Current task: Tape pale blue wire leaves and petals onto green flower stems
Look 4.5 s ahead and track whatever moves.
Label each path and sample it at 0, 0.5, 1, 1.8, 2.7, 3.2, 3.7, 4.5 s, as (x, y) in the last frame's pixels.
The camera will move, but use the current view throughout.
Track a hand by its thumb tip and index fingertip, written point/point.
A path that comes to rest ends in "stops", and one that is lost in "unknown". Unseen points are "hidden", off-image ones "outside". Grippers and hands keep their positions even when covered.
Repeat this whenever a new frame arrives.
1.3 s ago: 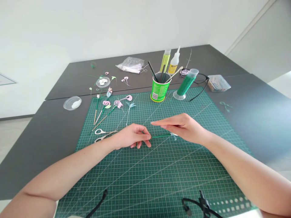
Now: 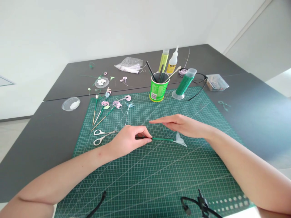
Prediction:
green-wrapped stem with pale blue leaves: (156, 139) (155, 136) (155, 135) (156, 137) (155, 134) (154, 132) (156, 133) (151, 123)
left hand: (152, 141)/(150, 141) (152, 139)/(151, 137) (150, 138)/(149, 138) (150, 139)/(148, 140) (150, 136)/(149, 137) (148, 134)/(148, 135) (149, 134)/(151, 134) (147, 128)/(148, 127)
right hand: (164, 124)/(149, 123) (165, 123)/(149, 121) (168, 125)/(150, 120) (165, 128)/(149, 124) (167, 127)/(150, 119) (174, 129)/(150, 122) (168, 121)/(153, 121) (177, 108)/(161, 101)

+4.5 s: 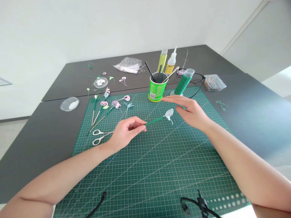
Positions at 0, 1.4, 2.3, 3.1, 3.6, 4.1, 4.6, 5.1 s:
green-wrapped stem with pale blue leaves: (151, 123) (153, 129) (158, 142) (154, 132) (150, 122) (149, 124) (150, 129) (154, 136)
left hand: (146, 127)/(147, 127) (148, 131)/(147, 131) (152, 143)/(151, 143) (147, 136)/(146, 135) (143, 126)/(143, 126) (142, 126)/(144, 126) (145, 130)/(146, 131) (148, 136)/(150, 137)
right hand: (176, 108)/(160, 101) (154, 124)/(150, 129) (154, 128)/(151, 131) (152, 131)/(148, 134) (154, 140)/(147, 141) (160, 139)/(150, 139) (163, 132)/(152, 131) (161, 124)/(151, 122)

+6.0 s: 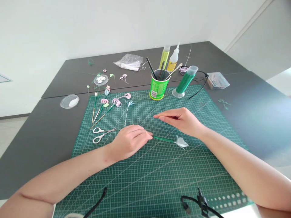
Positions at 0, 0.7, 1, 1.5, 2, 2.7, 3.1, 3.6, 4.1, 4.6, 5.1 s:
green-wrapped stem with pale blue leaves: (157, 138) (152, 125) (146, 118) (146, 116) (146, 118) (150, 127) (157, 138) (157, 141) (145, 117) (144, 114) (145, 118)
left hand: (150, 138)/(151, 140) (146, 129)/(147, 128) (143, 123)/(143, 122) (142, 120)/(143, 120) (141, 121)/(143, 120) (144, 126)/(145, 129) (149, 137)/(149, 140) (148, 140)/(149, 144) (142, 123)/(143, 121) (143, 118)/(143, 119) (147, 120)/(145, 122)
right hand: (159, 118)/(153, 119) (154, 127)/(149, 128) (155, 136)/(148, 137) (157, 142)/(149, 143) (160, 151)/(152, 153) (164, 143)/(153, 143) (162, 126)/(154, 123) (158, 120)/(152, 119) (156, 126)/(151, 129) (156, 128)/(152, 128) (173, 102)/(166, 99)

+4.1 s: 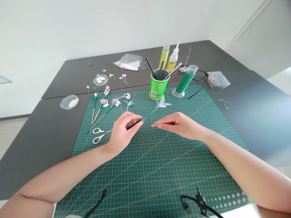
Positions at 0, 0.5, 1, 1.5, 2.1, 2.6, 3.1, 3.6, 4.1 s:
green-wrapped stem with pale blue leaves: (145, 117) (144, 115) (144, 118) (147, 119) (148, 119) (148, 122) (148, 124) (149, 126) (148, 126)
left hand: (142, 123)/(142, 121) (143, 119)/(143, 119) (147, 120)/(145, 122) (149, 123)/(149, 123) (148, 125)/(149, 116) (146, 124)/(151, 117) (148, 125)/(146, 130) (145, 126)/(146, 129) (145, 126)/(145, 130)
right hand: (156, 126)/(151, 129) (156, 128)/(151, 128) (172, 102)/(166, 99) (151, 117)/(147, 123) (146, 118)/(150, 120) (146, 120)/(149, 124) (145, 121)/(151, 124) (146, 125)/(153, 128) (147, 125)/(153, 127)

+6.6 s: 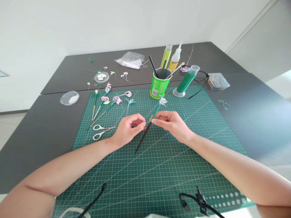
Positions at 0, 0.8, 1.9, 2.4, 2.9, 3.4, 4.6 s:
green-wrapped stem with pale blue leaves: (150, 123) (152, 122) (152, 120) (151, 120) (148, 116) (151, 119) (154, 126)
left hand: (146, 124)/(144, 127) (144, 126)/(143, 129) (149, 121)/(151, 131) (148, 121)/(151, 131) (146, 118)/(147, 127) (146, 122)/(147, 130) (148, 128)/(149, 127)
right hand: (149, 120)/(153, 125) (150, 120)/(155, 124) (150, 122)/(149, 125) (149, 121)/(153, 125) (150, 122)/(149, 127) (155, 129)/(151, 132) (163, 123)/(154, 123)

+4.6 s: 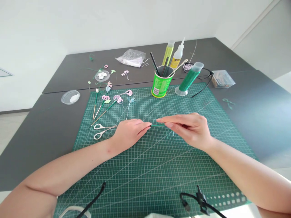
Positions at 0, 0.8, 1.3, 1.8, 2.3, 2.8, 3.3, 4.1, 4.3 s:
green-wrapped stem with pale blue leaves: (155, 125) (158, 134) (158, 136) (158, 135) (158, 134) (158, 136) (156, 133) stops
left hand: (149, 128)/(150, 126) (153, 135)/(153, 133) (152, 136)/(151, 137) (152, 136)/(152, 137) (152, 134)/(153, 135) (151, 135)/(152, 138) (148, 132)/(149, 133) (151, 132)/(151, 131) (151, 132)/(151, 131)
right hand: (165, 123)/(155, 123) (163, 115)/(155, 113) (161, 114)/(154, 113) (160, 114)/(154, 113) (159, 115)/(154, 115) (158, 118)/(152, 119) (157, 121)/(152, 123) stops

